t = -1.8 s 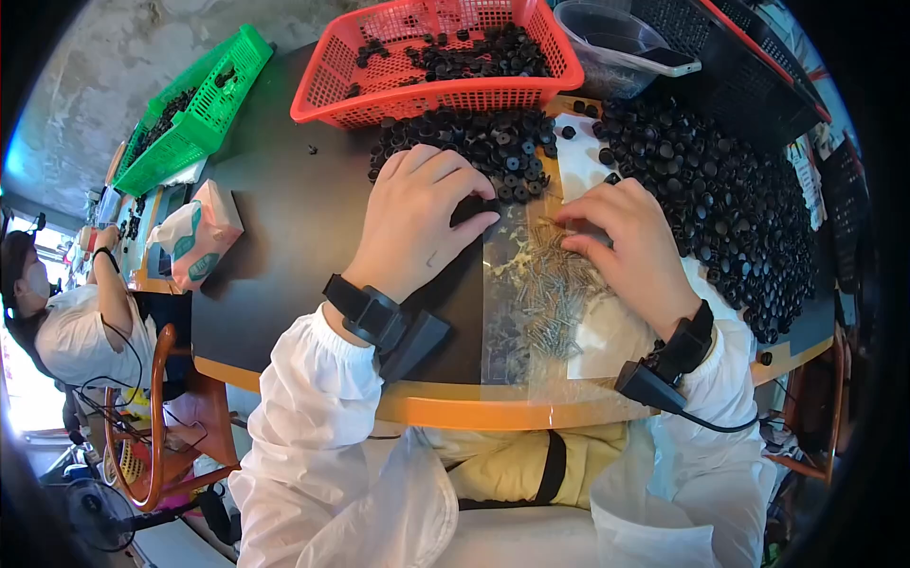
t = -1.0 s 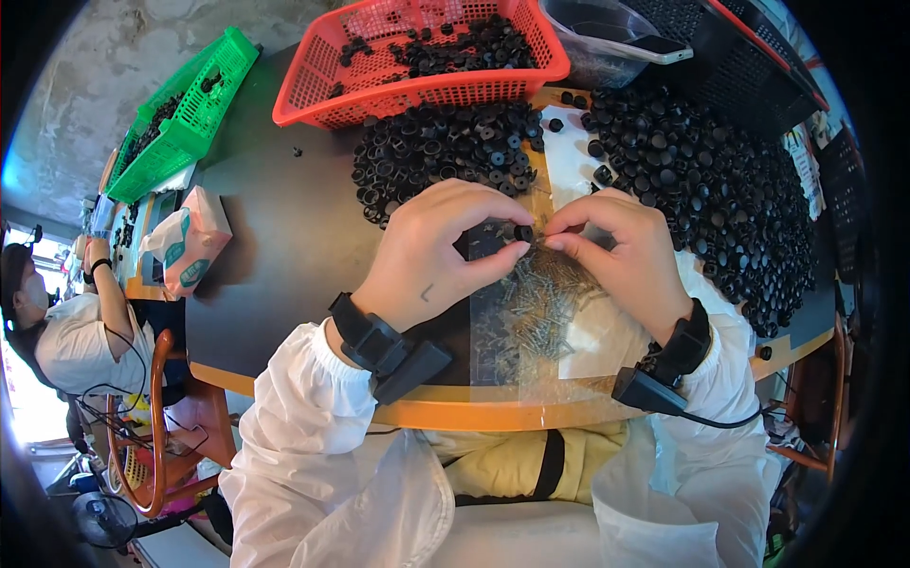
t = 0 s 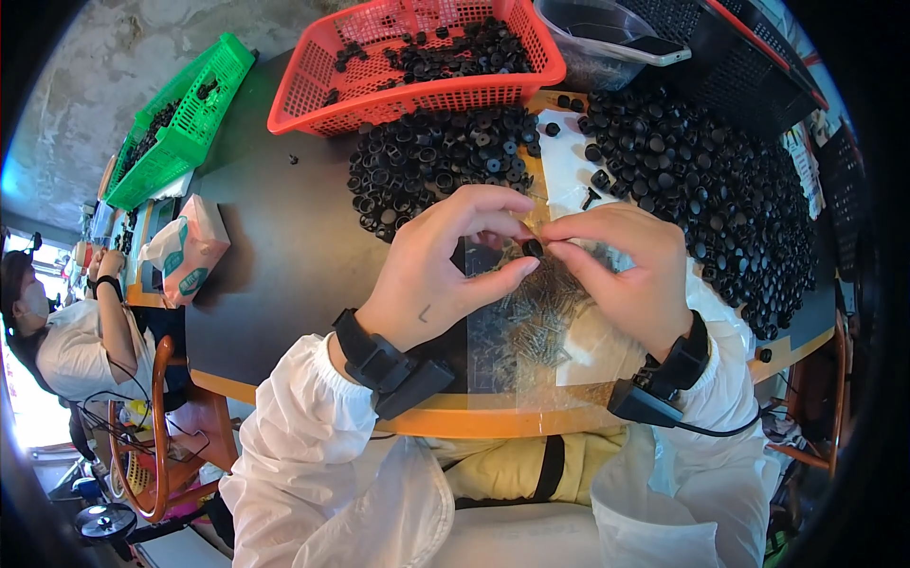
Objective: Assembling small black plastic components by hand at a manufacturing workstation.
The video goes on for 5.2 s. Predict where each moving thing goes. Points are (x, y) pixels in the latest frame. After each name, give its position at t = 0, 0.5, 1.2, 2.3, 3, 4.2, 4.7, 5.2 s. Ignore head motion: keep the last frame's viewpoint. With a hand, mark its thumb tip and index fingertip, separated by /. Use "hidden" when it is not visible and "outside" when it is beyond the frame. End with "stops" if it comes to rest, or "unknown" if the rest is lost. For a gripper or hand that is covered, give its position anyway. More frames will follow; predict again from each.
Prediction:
black plastic cap: (532, 248) (544, 256) (552, 251) (564, 221) (545, 256) (557, 272) (556, 269) (553, 279)
black plastic housing: hidden hidden hidden (498, 212) (525, 253) (538, 270) (537, 266) (539, 278)
left hand: (523, 272)/(521, 202) (531, 280)/(527, 193) (535, 274)/(522, 173) (496, 236)/(495, 199) (530, 278)/(529, 224) (542, 296)/(532, 246) (541, 293)/(528, 248) (534, 298)/(539, 256)
right hand: (565, 251)/(549, 231) (560, 256)/(550, 235) (554, 268)/(542, 235) (564, 238)/(565, 211) (546, 274)/(553, 246) (549, 290)/(564, 254) (550, 286)/(558, 249) (543, 309)/(520, 256)

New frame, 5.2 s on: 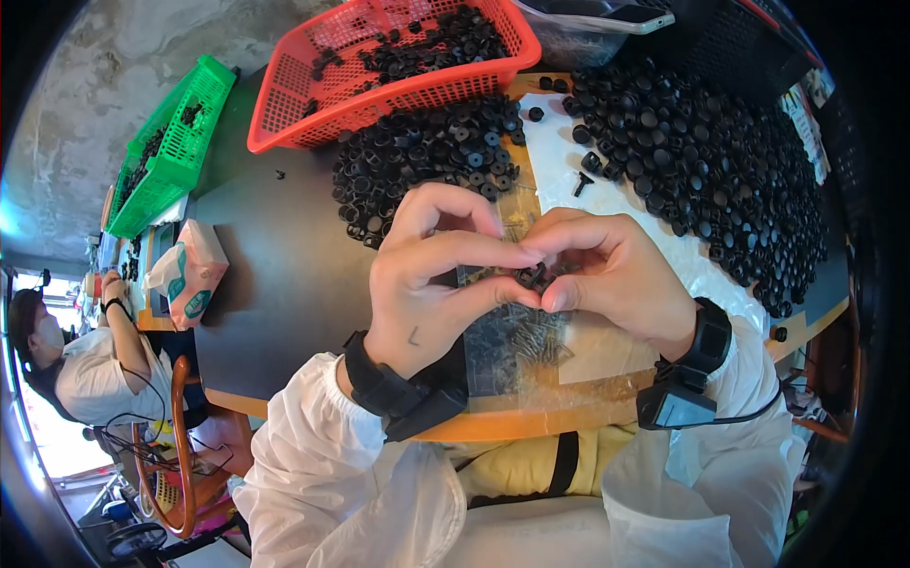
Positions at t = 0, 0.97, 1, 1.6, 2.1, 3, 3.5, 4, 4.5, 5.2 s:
black plastic cap: hidden hidden hidden (518, 156) (560, 189) (585, 212) (562, 219) (555, 222) (566, 215) (568, 206)
left hand: (526, 297)/(525, 255) (451, 222)/(447, 174) (424, 205)/(425, 161) (489, 242)/(497, 227) (495, 245)/(497, 227) (491, 237)/(482, 222) (520, 238)/(521, 218) (526, 247)/(537, 177) (513, 245)/(482, 168) (390, 204)/(380, 190)
right hand: (535, 308)/(508, 254) (637, 163)/(626, 118) (666, 134)/(660, 90) (538, 167)/(526, 147) (561, 206)/(555, 173) (578, 231)/(557, 201) (565, 235)/(553, 201) (561, 244)/(552, 210) (573, 230)/(554, 200) (581, 217)/(561, 192)

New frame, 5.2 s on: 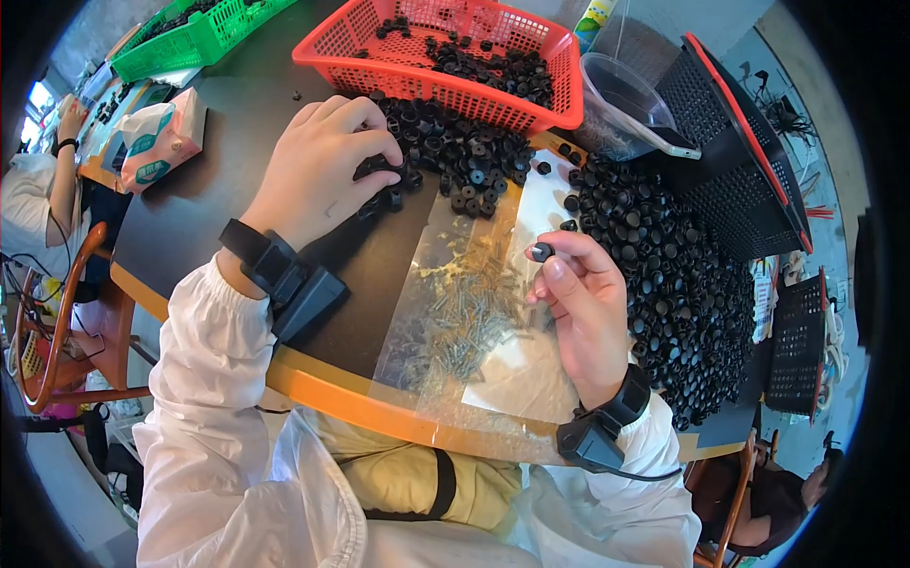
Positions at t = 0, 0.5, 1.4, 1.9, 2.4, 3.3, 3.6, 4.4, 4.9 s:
black plastic cap: (540, 251) (521, 264) (511, 275) (510, 276) (520, 294) (515, 318) (603, 231) hidden hidden
black plastic housing: hidden (497, 260) (494, 274) (494, 273) (503, 290) (508, 319) (590, 236) hidden hidden
black plastic cap: hidden hidden hidden hidden hidden hidden hidden (500, 189) (536, 208)
left hand: (385, 174)/(385, 157) (491, 285)/(507, 246) (488, 309)/(496, 253) (489, 308)/(497, 254) (499, 327)/(504, 269) (501, 347)/(530, 311) (490, 301)/(490, 193) (448, 256)/(453, 240) (461, 264)/(464, 252)
right hand: (548, 264)/(539, 238) (520, 282)/(527, 249) (504, 294)/(512, 260) (504, 296)/(512, 262) (507, 311)/(527, 284) (502, 335)/(498, 297) (601, 259)/(611, 224) (510, 203)/(505, 180) (541, 224)/(534, 191)

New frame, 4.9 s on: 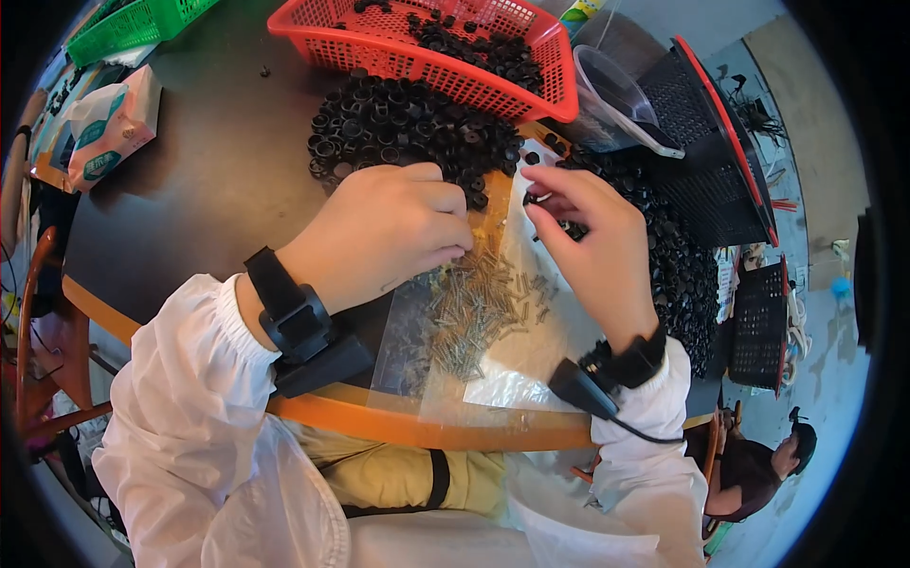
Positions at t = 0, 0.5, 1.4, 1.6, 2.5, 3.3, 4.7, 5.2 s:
black plastic cap: (532, 199) (536, 250) (537, 258) (527, 272) (517, 290) (534, 272) (516, 266) (526, 285)
black plastic housing: hidden hidden hidden hidden hidden hidden (501, 263) (511, 283)
small metal spring: hidden hidden (514, 263) (523, 272) hidden (531, 270) hidden hidden
left hand: (454, 256)/(458, 244) (433, 252)/(443, 234) (491, 276)/(500, 251) (503, 285)/(509, 262) (490, 296)/(508, 272) (470, 259)/(509, 233) (482, 288)/(501, 243) (489, 305)/(506, 256)
right hand: (536, 215)/(531, 182) (539, 264)/(529, 228) (549, 263)/(542, 241) (532, 278)/(526, 252) (526, 287)/(512, 267) (532, 287)/(526, 255) (513, 289)/(519, 255) (515, 305)/(532, 270)

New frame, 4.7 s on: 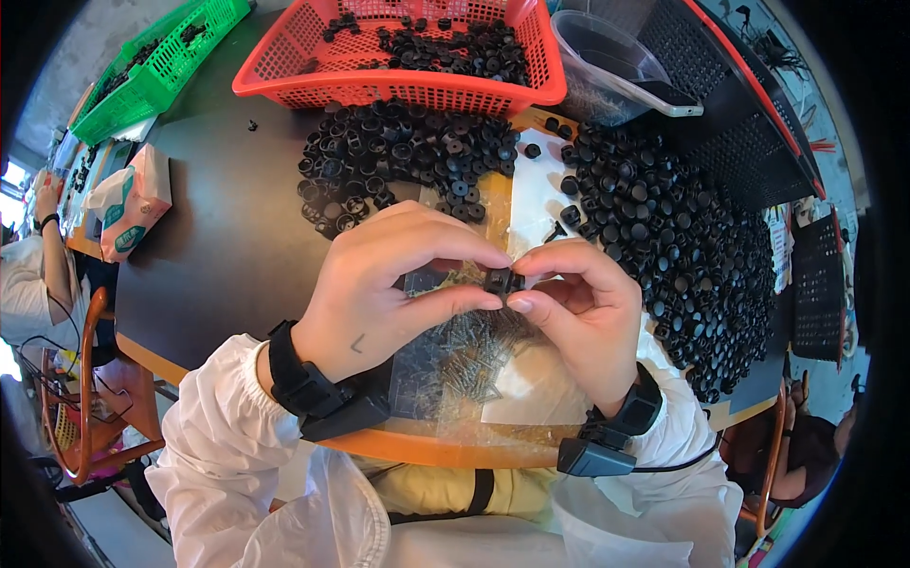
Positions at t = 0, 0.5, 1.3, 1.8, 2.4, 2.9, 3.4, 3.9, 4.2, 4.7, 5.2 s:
black plastic cap: (515, 281) (525, 301) (519, 299) (520, 343) (516, 322) hidden hidden hidden hidden hidden hidden
black plastic housing: (496, 281) (508, 301) (502, 298) (507, 344) (507, 327) hidden hidden hidden hidden hidden hidden
black plastic cap: hidden hidden hidden hidden hidden hidden (505, 201) (531, 253) (536, 262) (520, 275) (527, 274)
left hand: (481, 308)/(489, 261) (489, 326)/(496, 275) (485, 322)/(501, 272) (494, 347)/(524, 319) (491, 351)/(520, 285) (362, 177)/(364, 146) (452, 269)/(457, 260) (465, 279)/(465, 267) (447, 268)/(457, 252) (473, 289)/(484, 269) (481, 292)/(488, 238)
right hand: (514, 306)/(516, 269) (515, 324)/(529, 284) (515, 320)/(520, 270) (511, 361)/(496, 319) (517, 347)/(511, 300) (675, 186)/(677, 157) (509, 215)/(509, 189) (533, 270)/(533, 243) (545, 269)/(529, 242) (534, 283)/(517, 256) (535, 291)/(526, 252)

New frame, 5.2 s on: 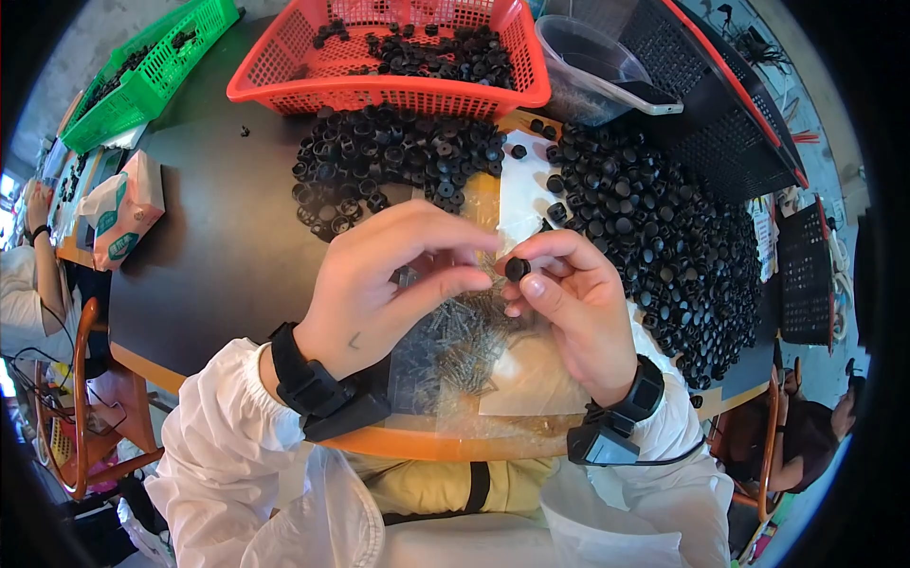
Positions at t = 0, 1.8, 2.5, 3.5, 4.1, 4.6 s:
black plastic cap: (516, 268) (505, 284) (510, 281) stops
black plastic housing: hidden (472, 278) (473, 272) (489, 287) (496, 292) (495, 285)
left hand: (473, 287)/(478, 235) (461, 298)/(470, 251) (455, 302)/(466, 256) (469, 313)/(480, 265) (471, 317)/(485, 271) (473, 315)/(483, 263)
right hand: (524, 284)/(514, 247) (507, 300)/(501, 267) (509, 295)/(507, 265) (503, 311)/(514, 272) (504, 315)/(514, 280) (513, 313)/(523, 272)

